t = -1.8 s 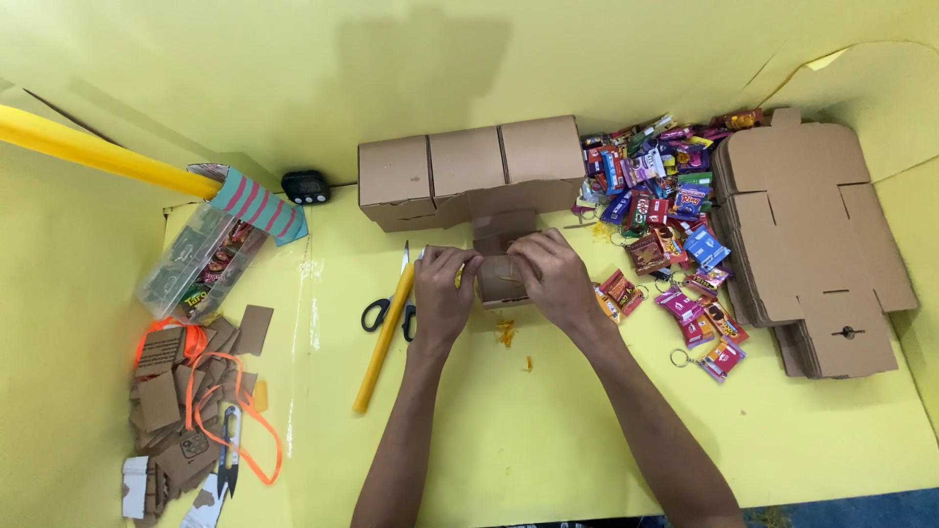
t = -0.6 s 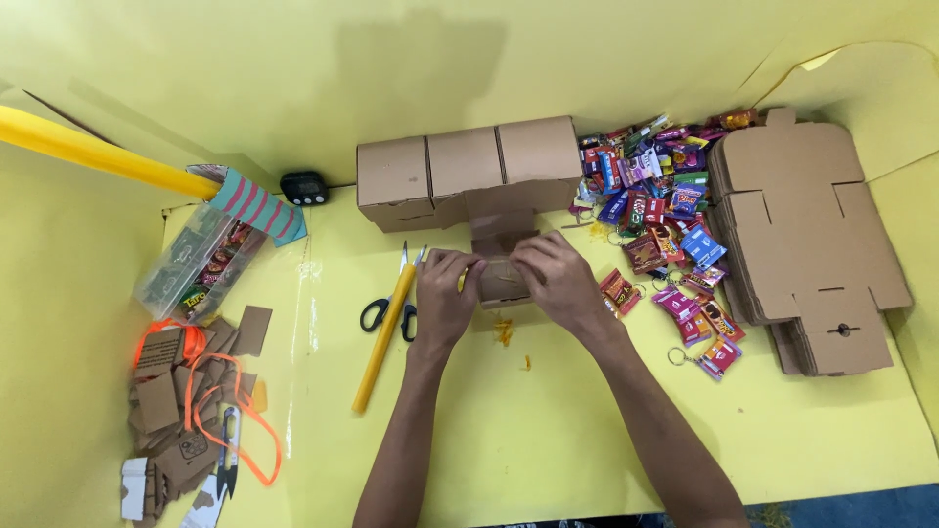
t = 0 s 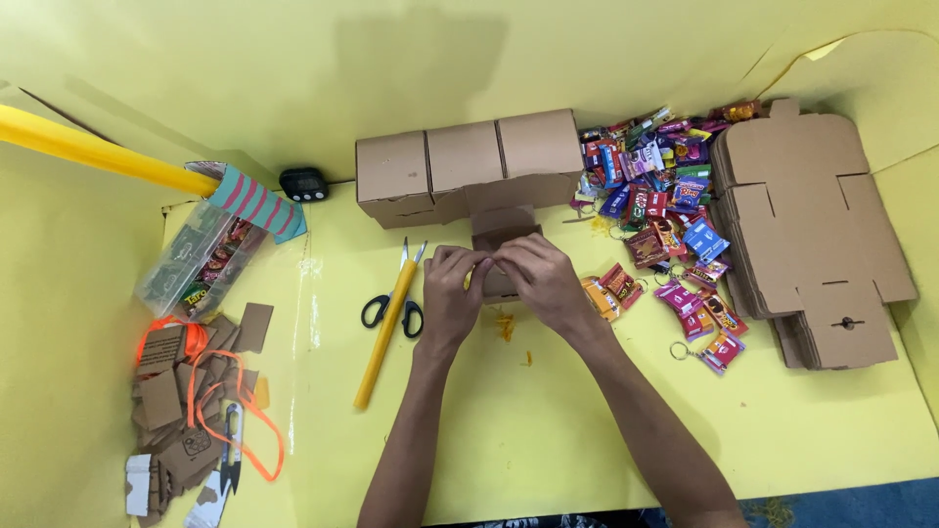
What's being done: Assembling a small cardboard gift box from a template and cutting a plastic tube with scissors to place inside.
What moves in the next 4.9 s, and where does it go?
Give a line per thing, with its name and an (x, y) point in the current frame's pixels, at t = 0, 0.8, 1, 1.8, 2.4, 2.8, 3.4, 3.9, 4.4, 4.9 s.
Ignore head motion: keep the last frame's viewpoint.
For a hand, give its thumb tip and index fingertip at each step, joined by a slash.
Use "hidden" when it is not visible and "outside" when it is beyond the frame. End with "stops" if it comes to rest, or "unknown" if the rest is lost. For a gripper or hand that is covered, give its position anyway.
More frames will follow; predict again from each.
thin yellow plastic strip: (471, 274) (469, 275) (468, 275) (471, 271) (468, 268) (492, 262) stops
right hand: (501, 260)/(492, 258) (497, 258)/(486, 253) (498, 253)/(490, 253) (508, 254)/(495, 248) (509, 252)/(504, 249) (504, 263)/(503, 257) (522, 252)/(518, 249) (497, 270)/(496, 260) (514, 257)/(511, 253) (502, 265)/(496, 259)

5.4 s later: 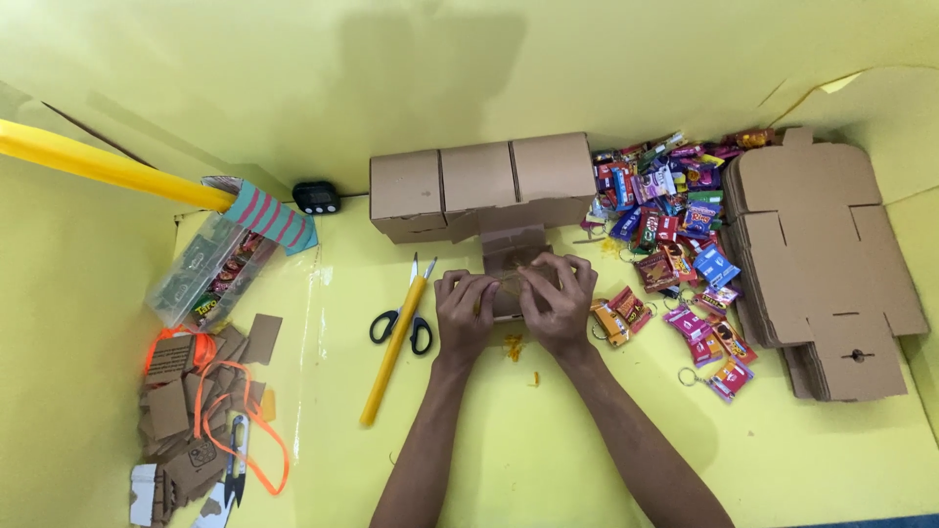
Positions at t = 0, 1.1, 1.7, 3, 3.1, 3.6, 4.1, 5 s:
left hand: (497, 280)/(498, 283) (491, 276)/(491, 277) (490, 270)/(491, 270) (479, 273)/(481, 273) (481, 272)/(482, 272) (480, 268)/(483, 267) (488, 271)/(489, 271) (492, 272)/(493, 271)
right hand: (526, 277)/(520, 273) (535, 270)/(519, 266) (516, 264)/(511, 261) (528, 260)/(513, 258) (520, 260)/(507, 257) (509, 266)/(502, 263) stops

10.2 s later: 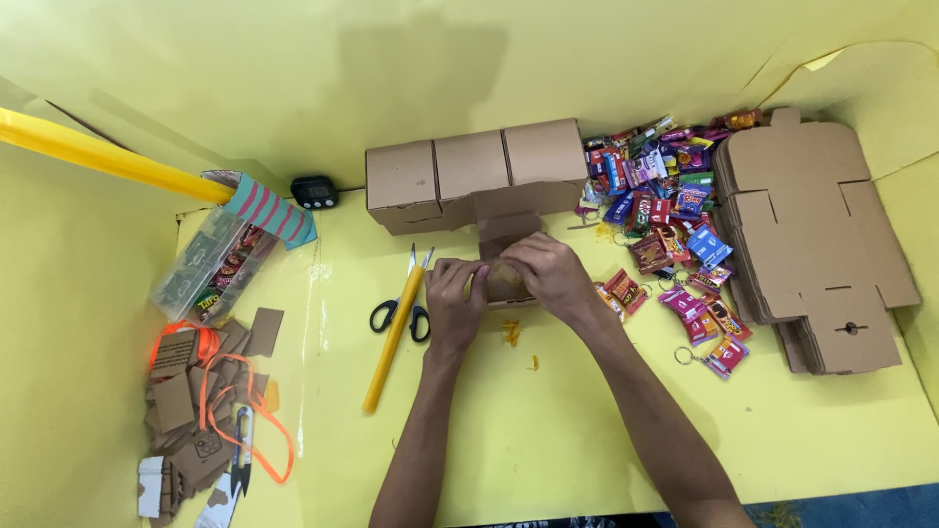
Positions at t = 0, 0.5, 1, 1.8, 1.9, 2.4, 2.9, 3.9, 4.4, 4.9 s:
thin yellow plastic strip: (494, 261) (489, 264) (496, 260) (493, 262) (496, 264) (516, 273) stops
thin yellow plastic strip: (511, 330) (511, 330) (511, 330) (511, 330) (511, 330) (508, 333) (507, 331) (501, 246) (511, 246) (498, 252)
left hand: (487, 267)/(489, 266) (488, 267)/(491, 267) (483, 265)/(485, 267) (471, 260)/(474, 264) (474, 261)/(474, 261) (447, 240)/(455, 249) (457, 246)/(468, 256) (489, 263)/(500, 248) (496, 264)/(504, 259) (483, 260)/(491, 256)
right hand: (508, 259)/(502, 259) (495, 265)/(487, 261) (510, 256)/(505, 255) (512, 255)/(509, 257) (509, 255)/(507, 253) (504, 334)/(505, 329) (500, 318)/(498, 325) (515, 236)/(511, 235) (531, 224)/(522, 237) (523, 227)/(519, 233)

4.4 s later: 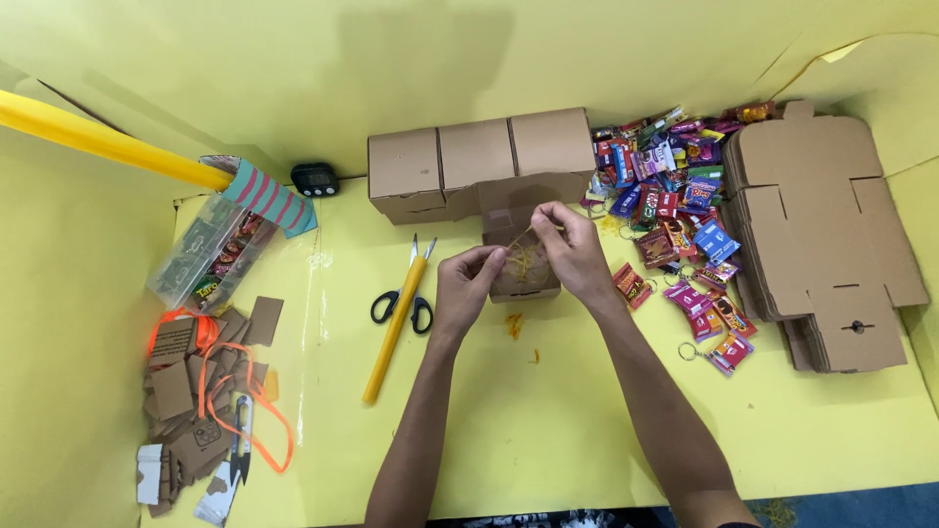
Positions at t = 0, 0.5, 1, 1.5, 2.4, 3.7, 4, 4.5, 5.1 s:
thin yellow plastic strip: (519, 236) (506, 242) (496, 249) (494, 259) (502, 248) (523, 233) (538, 231) (530, 239) (519, 223)
left hand: (503, 253)/(511, 249) (489, 249)/(498, 246) (484, 253)/(492, 247) (443, 269)/(461, 244) (493, 242)/(504, 246) (516, 245)/(525, 252) (530, 246)/(537, 250) (516, 253)/(524, 256) (457, 265)/(463, 264)
right hand: (540, 214)/(530, 227) (532, 216)/(528, 222) (508, 239)/(506, 240) (510, 253)/(505, 254) (586, 256)/(601, 235) (653, 186)/(651, 176) (588, 214)/(577, 200) (543, 225)/(538, 227) (587, 181)/(579, 195)

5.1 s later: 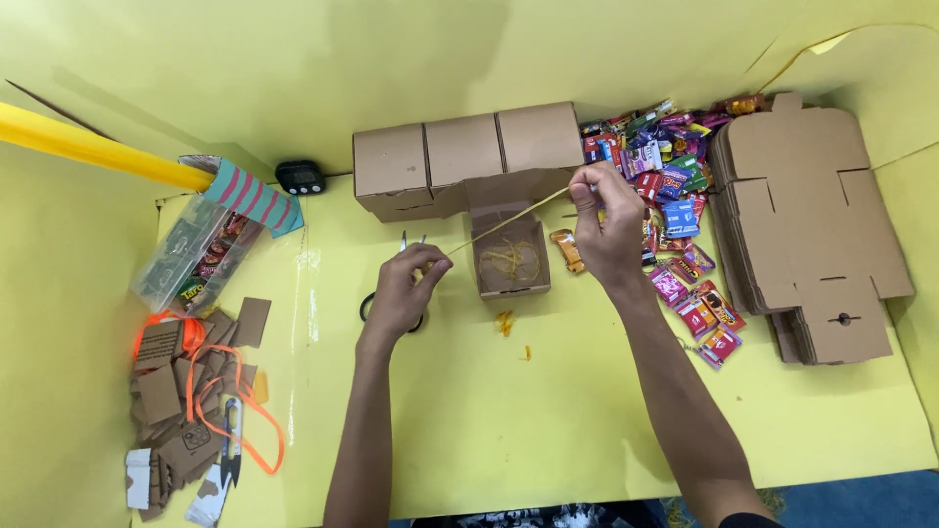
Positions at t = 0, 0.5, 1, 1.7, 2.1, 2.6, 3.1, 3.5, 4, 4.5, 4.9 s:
thin yellow plastic strip: (508, 221) (497, 246) (497, 250) (498, 247) (487, 247) (491, 255) stops
left hand: (446, 264)/(452, 263) (499, 260)/(495, 228) (484, 257)/(487, 256) (491, 246)/(495, 247) (486, 249)/(488, 249) stops
right hand: (575, 179)/(567, 192) (496, 233)/(496, 237) (534, 233)/(525, 230) (511, 241)/(505, 234) (498, 248)/(493, 241) (509, 249)/(506, 247) (493, 247)/(486, 242) (510, 249)/(505, 244) (495, 255)/(488, 249) (510, 246)/(500, 242) (501, 250)/(495, 248)

